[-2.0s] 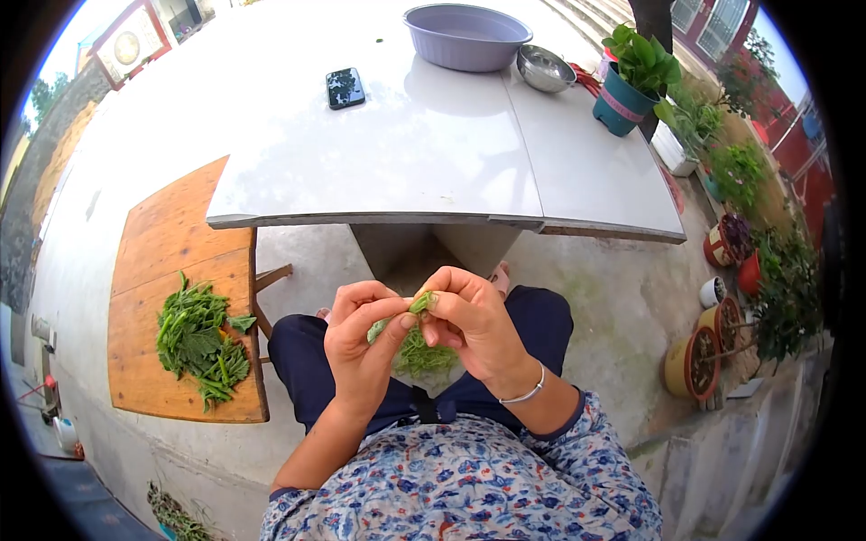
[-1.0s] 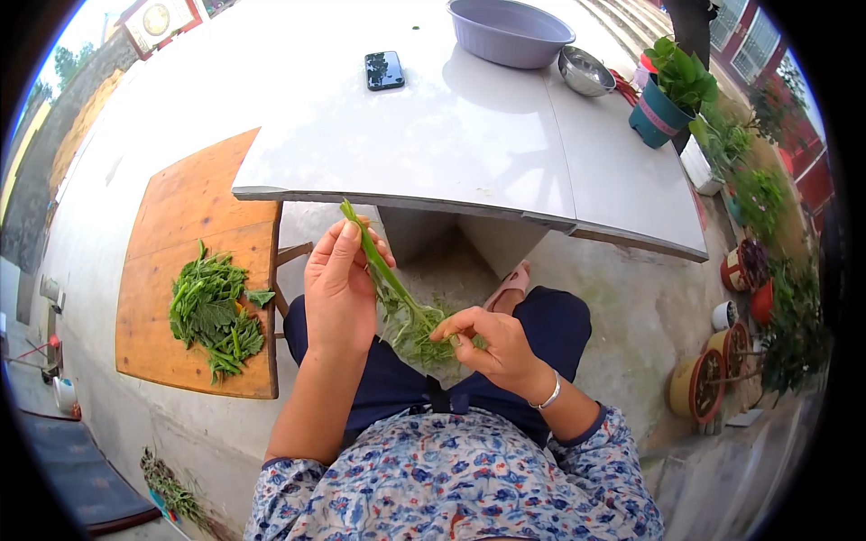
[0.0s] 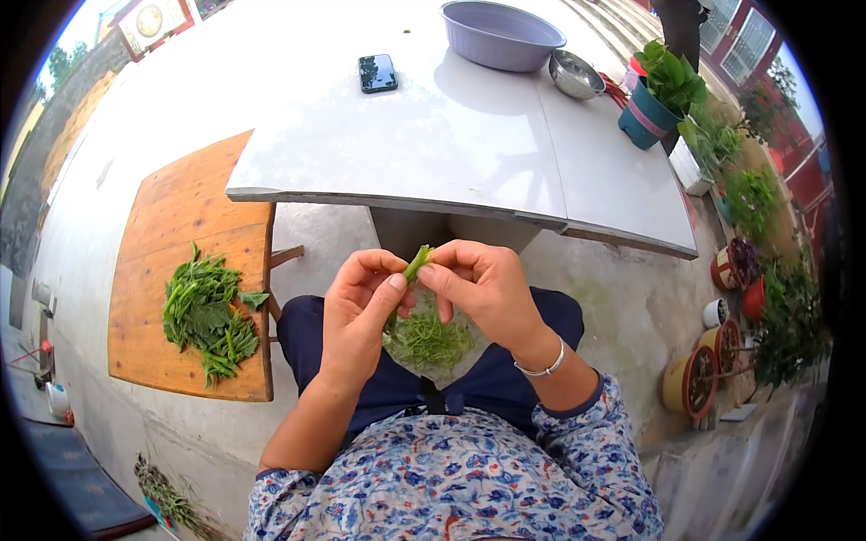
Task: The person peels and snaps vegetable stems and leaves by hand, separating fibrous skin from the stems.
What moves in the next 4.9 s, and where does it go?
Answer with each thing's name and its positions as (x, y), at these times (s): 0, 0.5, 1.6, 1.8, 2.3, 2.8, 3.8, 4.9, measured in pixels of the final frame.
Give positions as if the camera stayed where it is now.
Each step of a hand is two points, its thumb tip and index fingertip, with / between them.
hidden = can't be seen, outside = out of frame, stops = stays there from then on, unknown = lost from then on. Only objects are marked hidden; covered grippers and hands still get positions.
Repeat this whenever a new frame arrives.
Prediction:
green leafy vegetable stem: (411, 270) (412, 281) (367, 274) (399, 276) (427, 283) (416, 277) (361, 256) (425, 283)
left hand: (402, 279)/(402, 265) (411, 290)/(407, 275) (356, 252)/(368, 236) (394, 278)/(402, 260) (412, 296)/(415, 281) (414, 288)/(414, 274) (343, 249)/(357, 234) (417, 295)/(417, 282)
right hand: (427, 273)/(422, 271) (425, 278)/(417, 282) (446, 312)/(451, 307) (439, 288)/(440, 279) (442, 284)/(437, 287) (437, 282)/(430, 283) (448, 321)/(453, 319) (446, 277)/(433, 286)

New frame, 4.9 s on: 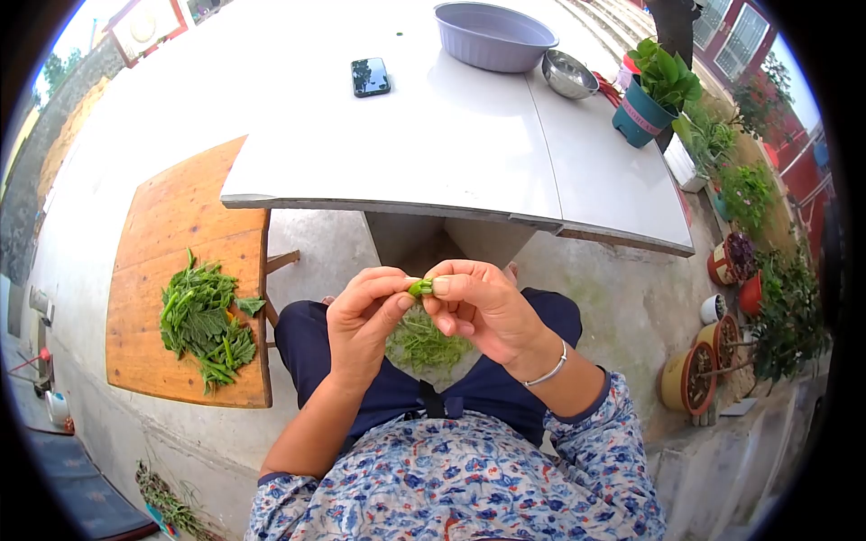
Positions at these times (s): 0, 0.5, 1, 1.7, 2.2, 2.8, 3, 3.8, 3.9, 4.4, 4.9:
green leafy vegetable stem: (419, 288) (411, 293) (402, 304) (407, 300) (397, 300) (342, 278) (340, 279) (380, 290) (383, 293) (389, 283) (396, 292)
left hand: (412, 300)/(412, 288) (396, 298)/(405, 283) (385, 291)/(398, 289) (405, 302)/(404, 288) (392, 298)/(392, 290) (312, 258)/(318, 253) (303, 254)/(314, 250) (369, 272)/(377, 259) (372, 278)/(378, 260) (378, 284)/(377, 267) (385, 292)/(383, 274)
right hand: (441, 282)/(428, 292) (424, 295)/(430, 307) (412, 312)/(425, 316) (422, 290)/(415, 294) (414, 296)/(410, 302) (433, 307)/(434, 310) (448, 316)/(451, 317) (402, 293)/(403, 280) (407, 289)/(403, 282) (432, 284)/(425, 291) (443, 274)/(431, 258)

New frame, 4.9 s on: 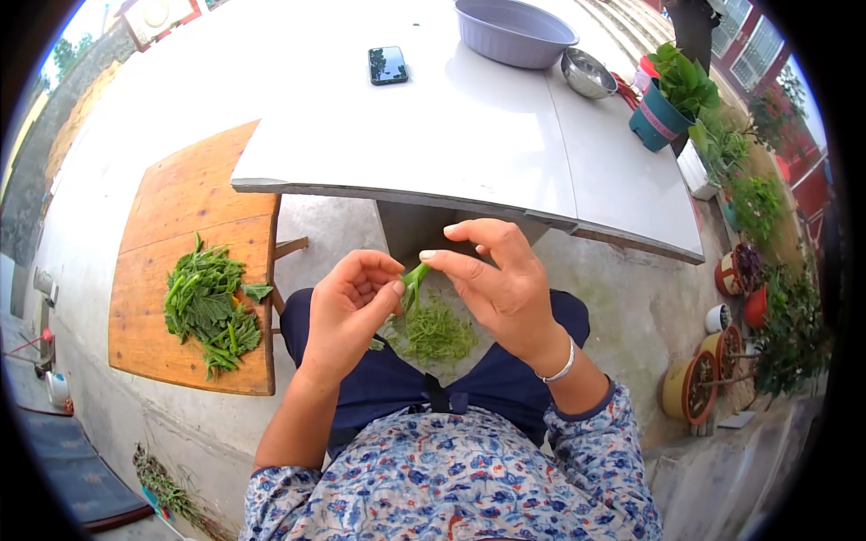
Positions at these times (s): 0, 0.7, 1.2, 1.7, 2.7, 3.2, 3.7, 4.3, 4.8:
green leafy vegetable stem: (410, 284) (431, 299) (439, 276) (442, 289) (447, 302) (428, 306) (432, 310) (437, 307) (442, 304)
leafy shoot tip with tendrils: hidden hidden (446, 238) (450, 243) (476, 244) (460, 263) (465, 262) (474, 259) (488, 254)
left hand: (399, 284)/(398, 265) (417, 295)/(422, 286) (426, 291)/(422, 276) (430, 303)/(430, 294) (432, 314)/(432, 304) (428, 314)/(422, 304) (426, 318)/(422, 310) (429, 314)/(429, 305) (424, 315)/(426, 304)
right hand: (459, 268)/(449, 251) (444, 293)/(449, 280) (451, 277)/(435, 274) (450, 287)/(439, 282) (462, 277)/(447, 279) (444, 298)/(436, 297) (449, 295)/(438, 294) (453, 292)/(443, 289) (477, 277)/(461, 276)

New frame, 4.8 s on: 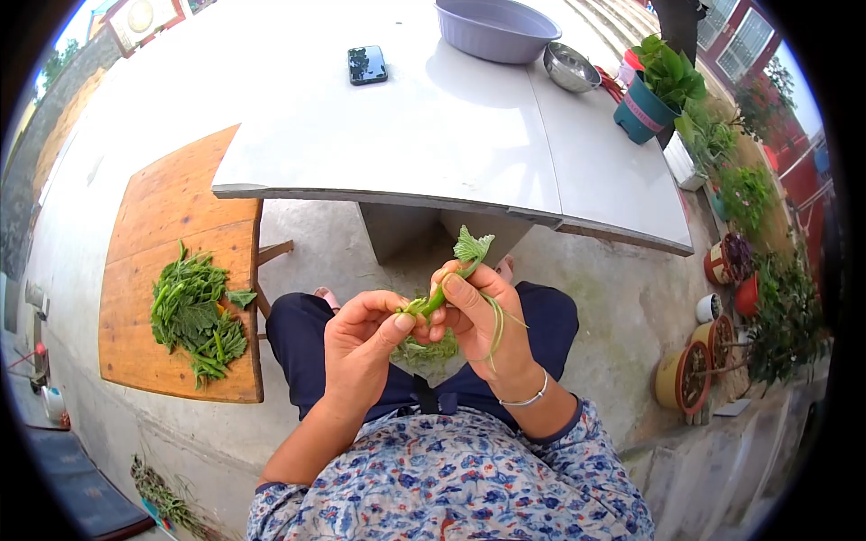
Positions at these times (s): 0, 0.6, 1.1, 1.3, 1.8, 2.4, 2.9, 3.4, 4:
green leafy vegetable stem: (422, 307) (406, 305) (410, 300) (405, 308) (409, 301) (396, 307) (357, 265) (332, 242) (263, 188)
leafy shoot tip with tendrils: (468, 254) (462, 265) (449, 276) (444, 288) (446, 294) (432, 307) (427, 289) (423, 282) (448, 297)
left hand: (404, 319)/(406, 307) (395, 306)/(406, 293) (405, 314)/(409, 302) (398, 305)/(407, 299) (397, 299)/(404, 294) (385, 290)/(395, 286) (320, 227)/(342, 234) (270, 181)/(291, 180) (210, 132)/(233, 125)
right hand: (458, 279)/(441, 277) (468, 274)/(448, 286) (427, 294)/(430, 291) (420, 308)/(426, 304) (423, 313)/(427, 302) (409, 308)/(418, 294) (406, 304)/(409, 285) (407, 296)/(412, 282) (440, 310)/(448, 297)

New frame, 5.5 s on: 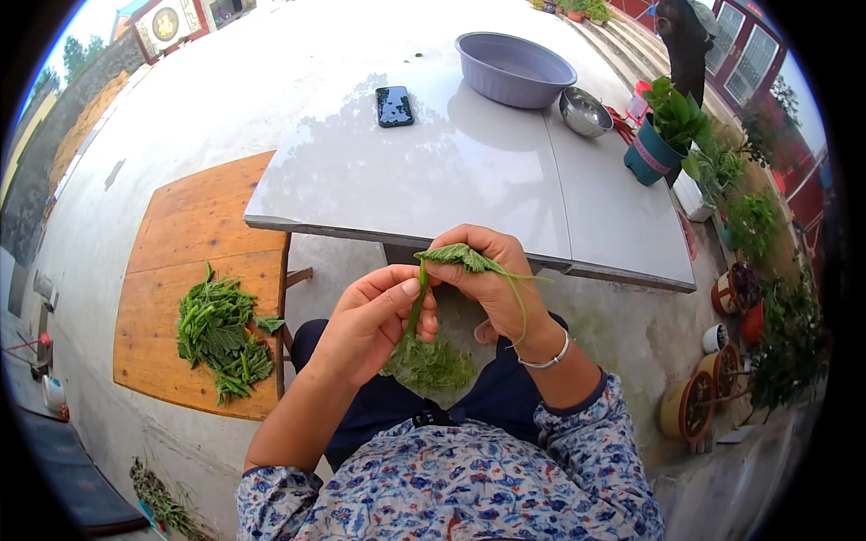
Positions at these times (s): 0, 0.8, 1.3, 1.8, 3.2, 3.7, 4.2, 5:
green leafy vegetable stem: (419, 298) (409, 287) (414, 289) (393, 276) (399, 328) (418, 305) (426, 297) (408, 296)
leafy shoot tip with tendrils: (463, 257) (496, 275) (461, 277) (472, 350) (451, 329) (455, 333) (470, 300) (447, 320)
left hand: (413, 280)/(427, 283) (390, 263)/(410, 257) (401, 269)/(416, 265) (371, 245)/(389, 245) (408, 302)/(416, 297) (421, 314)/(421, 300) (419, 306)/(415, 294) (394, 296)/(395, 287)
right hand: (431, 266)/(431, 256) (444, 306)/(444, 292) (432, 273)/(435, 252) (434, 353)/(445, 347) (448, 304)/(426, 291) (433, 309)/(437, 295) (444, 283)/(433, 280) (414, 317)/(426, 298)

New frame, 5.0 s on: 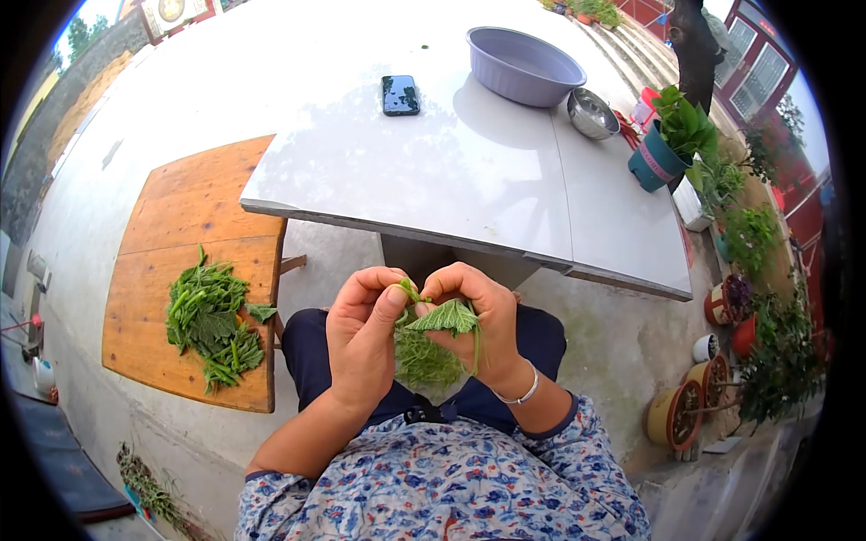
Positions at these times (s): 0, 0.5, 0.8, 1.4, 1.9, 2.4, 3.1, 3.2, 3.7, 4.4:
green leafy vegetable stem: (410, 291) (368, 284) (350, 274) (415, 295) (415, 308) (425, 306) (405, 319) (406, 319) (403, 307) (351, 300)
leafy shoot tip with tendrils: (449, 318) (447, 327) (453, 327) (476, 302) (462, 321) (472, 335) (463, 336) (467, 329) (495, 298) (536, 260)
left hand: (396, 291)/(397, 281) (326, 253)/(344, 253) (290, 239)/(309, 238) (408, 294)/(413, 274) (421, 309)/(424, 300) (423, 317)/(423, 304) (421, 322)/(419, 318) (418, 319)/(418, 318) (398, 309)/(400, 308) (362, 294)/(367, 292)
right hand: (415, 313)/(429, 294) (420, 331)/(427, 312) (430, 326)/(440, 317) (444, 308)/(455, 285) (430, 321)/(443, 294) (448, 307)/(452, 295) (438, 314)/(438, 305) (436, 323)/(440, 311) (466, 292)/(458, 290) (526, 265)/(526, 272)

